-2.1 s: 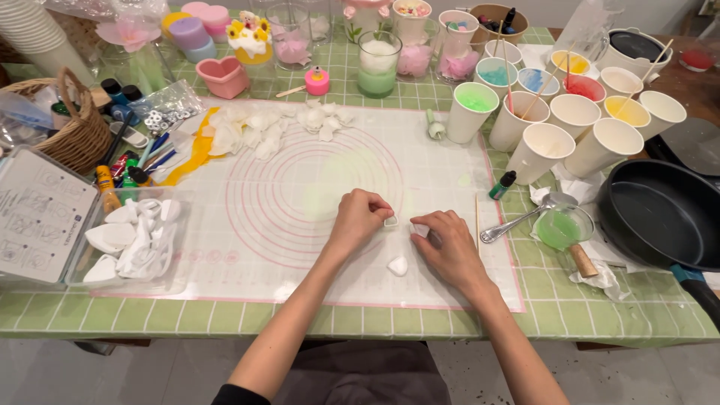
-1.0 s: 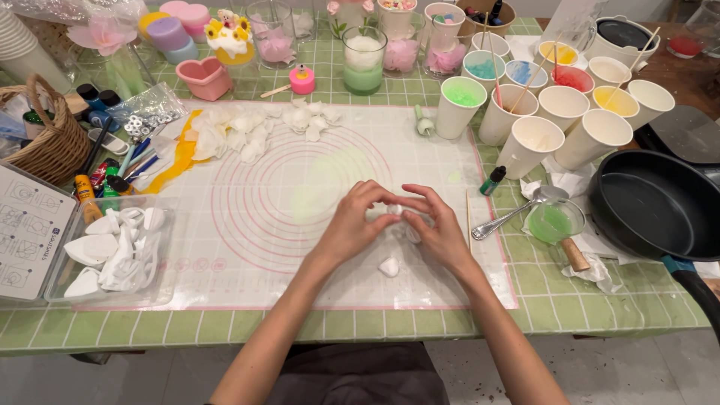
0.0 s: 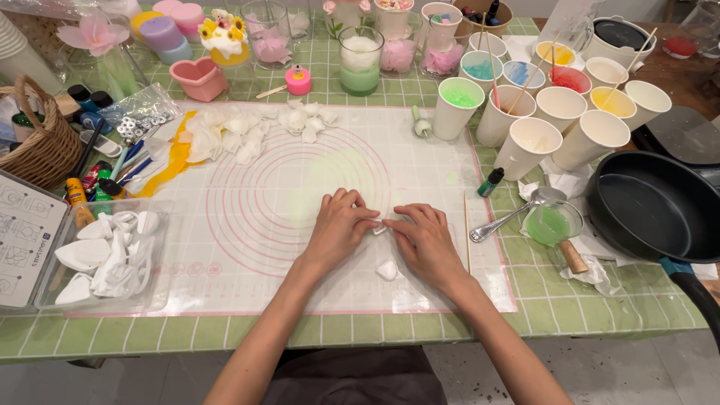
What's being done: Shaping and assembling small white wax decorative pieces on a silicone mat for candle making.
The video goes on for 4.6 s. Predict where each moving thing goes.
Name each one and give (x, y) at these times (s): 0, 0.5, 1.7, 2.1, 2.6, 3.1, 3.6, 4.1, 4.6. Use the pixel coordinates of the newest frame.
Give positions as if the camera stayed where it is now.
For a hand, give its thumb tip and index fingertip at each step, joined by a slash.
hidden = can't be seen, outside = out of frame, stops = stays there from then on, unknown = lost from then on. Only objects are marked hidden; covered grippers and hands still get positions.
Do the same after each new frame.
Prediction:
white petal-shaped outline cutter: (379, 228) (381, 228) hidden hidden (385, 222) (391, 225) (397, 226) (397, 226) (387, 229)
left hand: (375, 225)/(380, 216) (378, 232)/(379, 221) (374, 223)/(377, 221) (378, 223)/(384, 220) (385, 229)/(384, 217) (382, 225)/(386, 220) (386, 229)/(398, 229) (389, 231)/(400, 229) (384, 239)/(380, 214)
right hand: (397, 235)/(387, 222) (401, 237)/(386, 226) (407, 243)/(399, 211) (405, 250)/(401, 220) (401, 249)/(402, 223) (393, 244)/(397, 208) (394, 242)/(398, 215) (397, 244)/(403, 217) (407, 241)/(403, 227)

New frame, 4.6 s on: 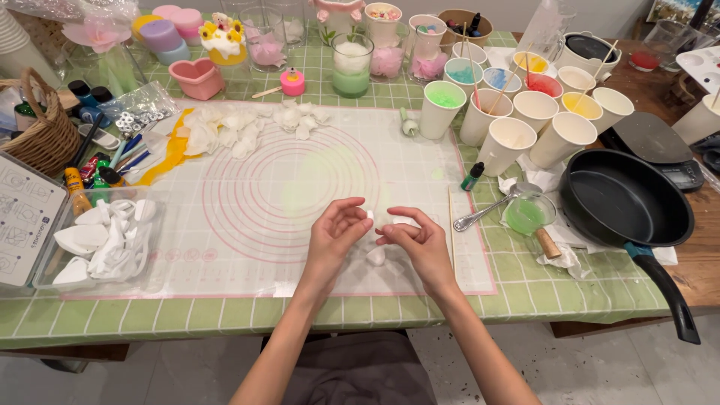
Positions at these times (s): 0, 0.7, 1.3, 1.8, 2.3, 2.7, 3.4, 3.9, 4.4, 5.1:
white petal-shaped outline cutter: (370, 215) (357, 240) (346, 262) stops
white petal mold half: (399, 223) (399, 223) (399, 223) (408, 229) (412, 219) (409, 220) (412, 227) (416, 231) stops
white petal mold half: (376, 255) (376, 255) (376, 255) (376, 255) (376, 255) (376, 255) hidden hidden (378, 260) (414, 226)
thin pale green wax petal: (379, 230) (397, 220) (373, 218) (395, 218) (407, 219) (406, 218) (411, 226) (415, 228) (418, 223) hidden
left hand: (368, 223)/(364, 202) (392, 223)/(386, 221) (365, 217)/(362, 220) (388, 219)/(387, 220) (400, 220)/(397, 221) (400, 219)/(395, 222) (403, 226)/(400, 223) (401, 226)/(407, 219) (370, 269)/(388, 253) (410, 224)/(408, 218)
right hand: (389, 228)/(386, 216) (406, 222)/(401, 213) (387, 254)/(390, 243) (407, 234)/(409, 220) (423, 223)/(409, 223) (422, 222)/(404, 222) (413, 233)/(404, 219) (419, 232)/(410, 221) (433, 225)/(417, 219) (432, 228)/(417, 217)

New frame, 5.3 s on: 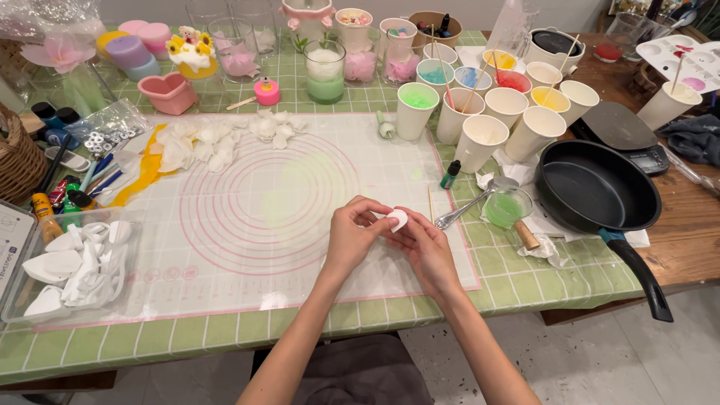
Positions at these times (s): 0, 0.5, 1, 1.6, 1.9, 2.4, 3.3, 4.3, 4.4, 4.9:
white petal mold half: (399, 222) (407, 220) (415, 224) (409, 214) (406, 211) (403, 211) (401, 212) (416, 218) (418, 220) (424, 226)
white petal mold half: (396, 218) (407, 215) (414, 218) (409, 210) (407, 206) (402, 207) (394, 215) (373, 226) (379, 228) (390, 235)
left hand: (394, 220)/(390, 215) (407, 227)/(395, 206) (410, 227)/(410, 217) (405, 217)/(410, 207) (404, 212)/(406, 208) (399, 213)/(402, 209) (396, 223)/(397, 204) (396, 218)/(397, 208) (405, 221)/(407, 213) (413, 232)/(419, 216)
right hand: (412, 219)/(396, 210) (412, 225)/(406, 207) (414, 227)/(412, 215) (411, 216)/(408, 211) (408, 213)/(406, 208) (404, 214)/(403, 209) (410, 217)/(405, 206) (430, 219)/(413, 209) (428, 220)/(413, 212) (434, 226)/(427, 218)

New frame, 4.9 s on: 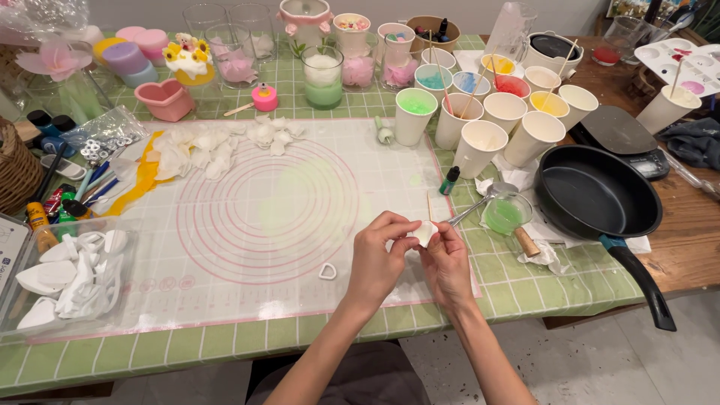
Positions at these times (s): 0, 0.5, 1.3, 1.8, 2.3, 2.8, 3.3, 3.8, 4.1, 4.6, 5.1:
white petal mold half: (424, 233) (418, 240) (425, 227) (407, 206) hidden hidden hidden hidden hidden hidden hidden
white petal mold half: (390, 243) (385, 231) (367, 254) stops
thin pale green wax petal: (423, 232) (417, 233) (389, 208) (374, 190) (352, 155) (355, 150) (346, 139) hidden hidden hidden hidden
left hand: (413, 240)/(420, 224) (413, 238)/(410, 235) (381, 206)/(378, 206) (368, 187)/(368, 189) (349, 148)/(345, 155) (353, 149)/(350, 151) (343, 137)/(341, 137) (326, 144)/(323, 140) (323, 136)/(324, 133) (347, 127)/(349, 125) (418, 206)/(423, 203)
right hand: (434, 233)/(428, 225) (426, 238)/(420, 233) (403, 214)/(392, 214) (380, 197)/(373, 196) (355, 166)/(359, 158) (358, 156)/(362, 150) (365, 160)/(367, 150) (392, 190)/(391, 175) (416, 213)/(417, 203) (516, 245)/(528, 237) (515, 250)/(521, 248)

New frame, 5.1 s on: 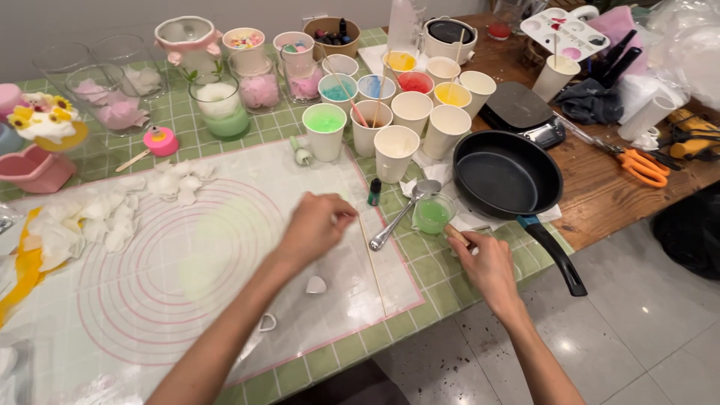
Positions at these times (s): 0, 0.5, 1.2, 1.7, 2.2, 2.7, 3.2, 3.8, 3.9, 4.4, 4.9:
wood-handled glass cup of green wax: (432, 215) (469, 164) (535, 8) (478, 27) (475, 11) stops
left hand: (351, 219)/(355, 215) (400, 165)/(404, 162) (438, 22)/(441, 21) (446, 25)/(448, 26) (442, 25)/(444, 28) (444, 17)/(447, 19) (435, 24)/(437, 26) (422, 27)/(423, 30) (422, 28)/(422, 32) (413, 29)/(413, 32) (294, 27)/(296, 29)
right hand: (451, 240)/(458, 235) (495, 195)/(501, 189) (547, 36)/(548, 45) (483, 58)/(486, 61) (476, 54)/(478, 57) (470, 79)/(472, 76) (470, 83)/(470, 81) (475, 77)/(476, 67) (474, 79)/(475, 69) (475, 85)/(473, 95) (555, 75)/(558, 86)

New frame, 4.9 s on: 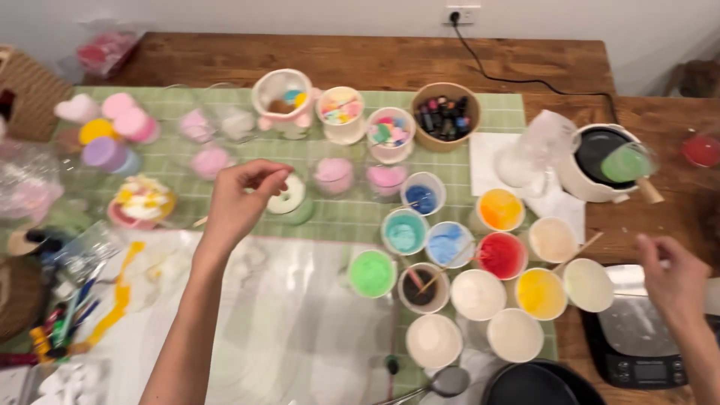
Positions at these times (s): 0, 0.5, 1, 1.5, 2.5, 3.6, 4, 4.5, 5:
white petal mold half: hidden hidden (384, 359) (343, 356) (324, 312) (329, 342) (320, 367) hidden hidden
left hand: (284, 175)/(289, 171) (251, 339)/(258, 330) outside outside (252, 384)/(261, 377) (288, 363)/(293, 350) stops
right hand: (643, 240)/(644, 249) (493, 339)/(490, 325) (378, 359)/(373, 349) (343, 360)/(339, 339) (330, 318)/(326, 299) (307, 338)/(311, 333) (294, 367)/(294, 351) (295, 367)/(300, 357) (294, 368)/(300, 356)

